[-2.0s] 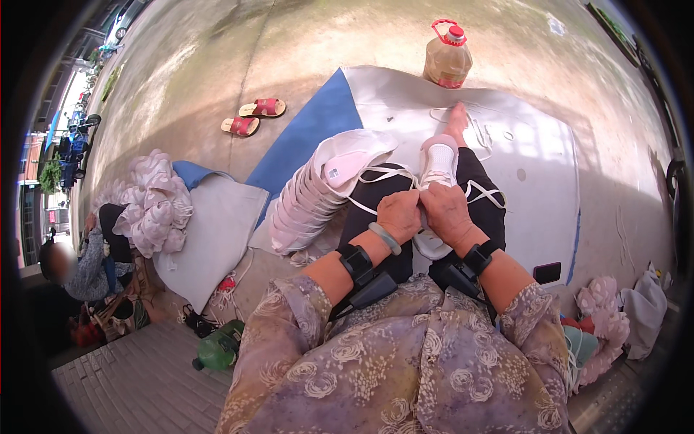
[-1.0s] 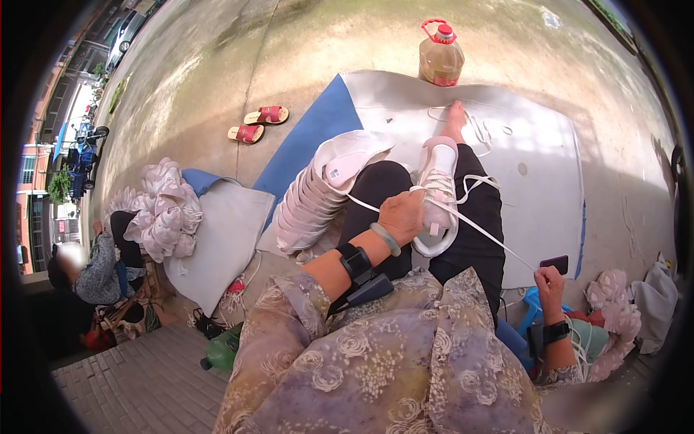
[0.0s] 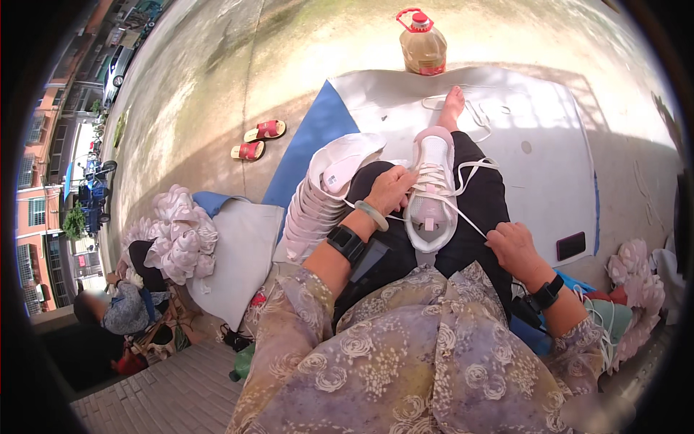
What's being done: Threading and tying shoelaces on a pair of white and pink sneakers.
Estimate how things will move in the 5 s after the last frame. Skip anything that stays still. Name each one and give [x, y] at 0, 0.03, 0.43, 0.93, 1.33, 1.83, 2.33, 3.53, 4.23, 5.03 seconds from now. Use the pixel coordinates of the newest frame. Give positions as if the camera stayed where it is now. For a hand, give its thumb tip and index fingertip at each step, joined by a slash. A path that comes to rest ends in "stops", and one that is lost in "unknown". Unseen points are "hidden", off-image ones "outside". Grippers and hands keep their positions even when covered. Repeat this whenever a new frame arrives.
white shoelace: [436, 190] [436, 190] [437, 192] [430, 177] [432, 178] [431, 175] [426, 191] [430, 192] stops
left hand: [418, 178]/[413, 186] [419, 182]/[413, 186] [412, 197]/[411, 184] [435, 199]/[436, 196] [432, 198]/[439, 194] [445, 195]/[442, 192] [356, 214]/[353, 216] [396, 206]/[393, 203] [352, 231]/[349, 231] [320, 209]/[325, 201]
right hand: [490, 243]/[496, 242] [493, 246]/[500, 245] [511, 262]/[516, 257] [438, 216]/[450, 194] [445, 217]/[457, 200] [453, 207]/[450, 193] [448, 213]/[455, 180] [459, 183]/[459, 186] [450, 198]/[458, 194] [500, 209]/[502, 208]

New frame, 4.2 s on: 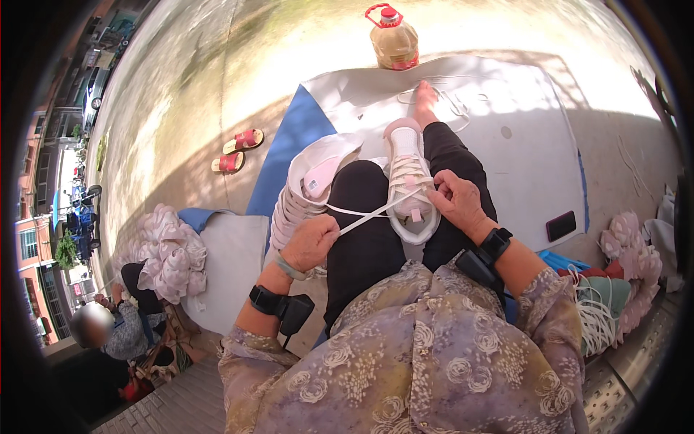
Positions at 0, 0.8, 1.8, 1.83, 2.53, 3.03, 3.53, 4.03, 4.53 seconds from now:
left hand: [335, 235]/[333, 235] [302, 215]/[306, 207] [385, 184]/[386, 197] [385, 178]/[386, 191] [377, 188]/[376, 199] [378, 195]/[378, 195] [387, 190]/[390, 193] [395, 191]/[394, 197] [400, 192]/[397, 191]
right hand: [432, 191]/[440, 186] [484, 198]/[486, 197] [442, 192]/[440, 195] [442, 186]/[440, 189] [441, 187]/[439, 183] [438, 189]/[438, 185] [439, 198]/[450, 204] [403, 201]/[408, 209] [413, 199]/[405, 200]

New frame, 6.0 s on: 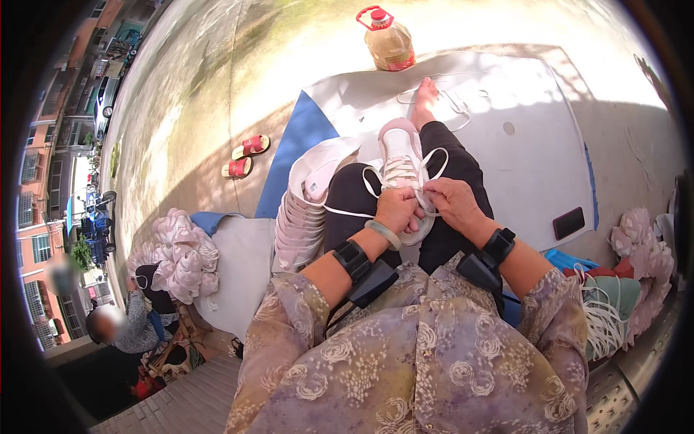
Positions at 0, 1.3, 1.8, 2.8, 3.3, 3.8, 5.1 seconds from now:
white shoelace: [406, 176] [407, 177] [392, 172] [404, 192] [404, 192] [404, 192] hidden
white and pink sneaker upper: [320, 170] [320, 170] [320, 170] [326, 167] [329, 172] [334, 201] [389, 184]
left hand: [416, 202]/[424, 204] [418, 201]/[423, 206] [389, 198]/[388, 203] [323, 175]/[322, 172] [294, 176]/[292, 170] [284, 212]/[277, 206] [412, 227]/[406, 214]
right hand: [433, 193]/[428, 190] [427, 190]/[431, 196] [425, 216]/[432, 202] [433, 211]/[435, 198] [434, 212]/[443, 201] [432, 206]/[436, 199] [438, 197]/[435, 197]

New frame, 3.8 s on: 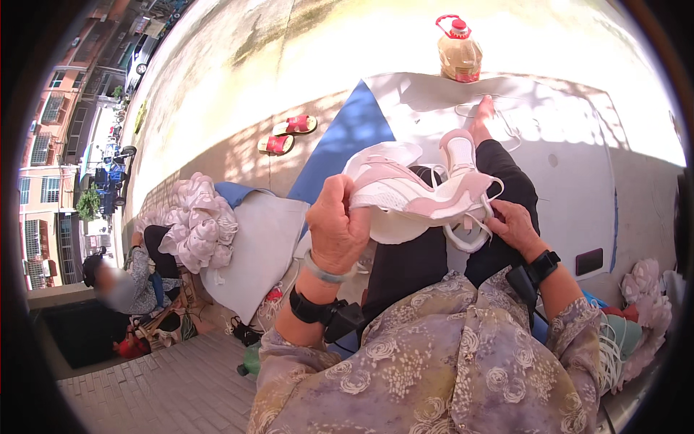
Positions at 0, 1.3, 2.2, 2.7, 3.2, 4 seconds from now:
white and pink sneaker upper: [412, 195] [458, 193] [466, 202] [464, 201] [468, 200] [470, 202]
left hand: [357, 196]/[351, 188] [468, 238]/[465, 223] [439, 228]/[432, 220] [447, 230]/[440, 221] [450, 222]/[439, 212] [450, 219]/[444, 210]
right hand: [489, 220]/[492, 215] [495, 213]/[491, 212] [491, 223]/[496, 219] [479, 217]/[488, 214] [481, 151]/[481, 150] [466, 164]/[470, 137]

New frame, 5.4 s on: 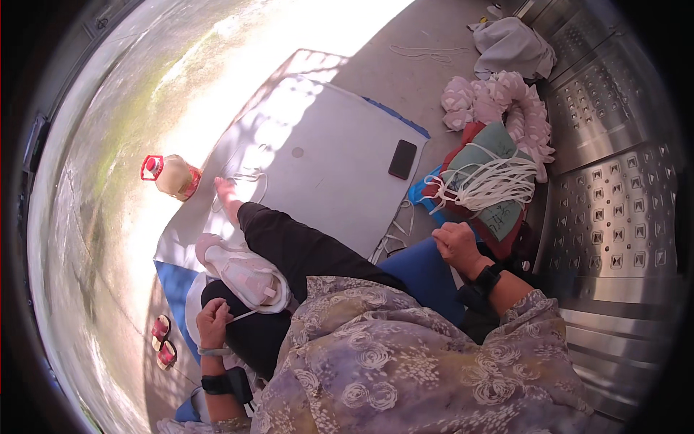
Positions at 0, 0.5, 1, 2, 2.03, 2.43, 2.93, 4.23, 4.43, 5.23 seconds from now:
white shoelace: hidden hidden [453, 189] [277, 234] [281, 233] [261, 282] [264, 271] [224, 334] stops
left hand: [223, 305]/[226, 302] [220, 304]/[223, 302] [223, 304]/[225, 303] [246, 316]/[254, 317] [246, 321]/[253, 323] [250, 316]/[255, 311] [262, 307]/[265, 306] [241, 281]/[228, 275] [240, 279]/[229, 275] [238, 275]/[226, 271]
right hand: [437, 240]/[436, 238] [468, 189]/[467, 189] [461, 193]/[460, 195] [311, 178]/[306, 174] [328, 163]/[323, 161] [276, 246]/[265, 241] [272, 230]/[278, 228] [241, 258]/[241, 257] stops

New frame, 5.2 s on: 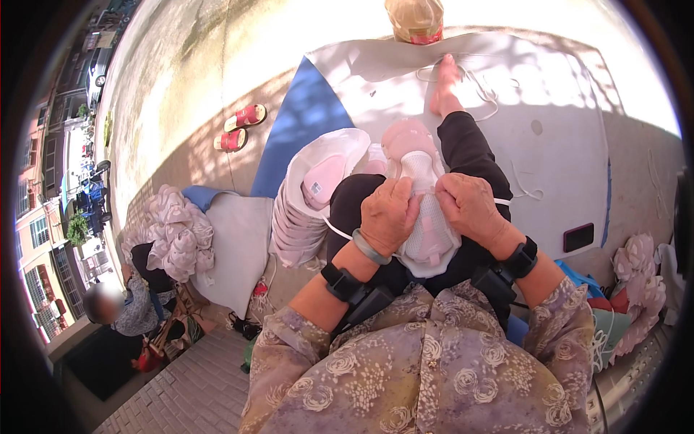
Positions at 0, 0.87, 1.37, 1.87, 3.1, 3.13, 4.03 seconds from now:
white shoelace: [338, 232] [418, 195] [419, 193] [418, 192] [419, 194] [419, 195] [419, 200]
left hand: [416, 197]/[411, 181] [416, 198]/[408, 183] [417, 197]/[408, 182] [417, 196]/[408, 181] [416, 203]/[411, 189] [416, 203]/[412, 190] [413, 213]/[409, 201]

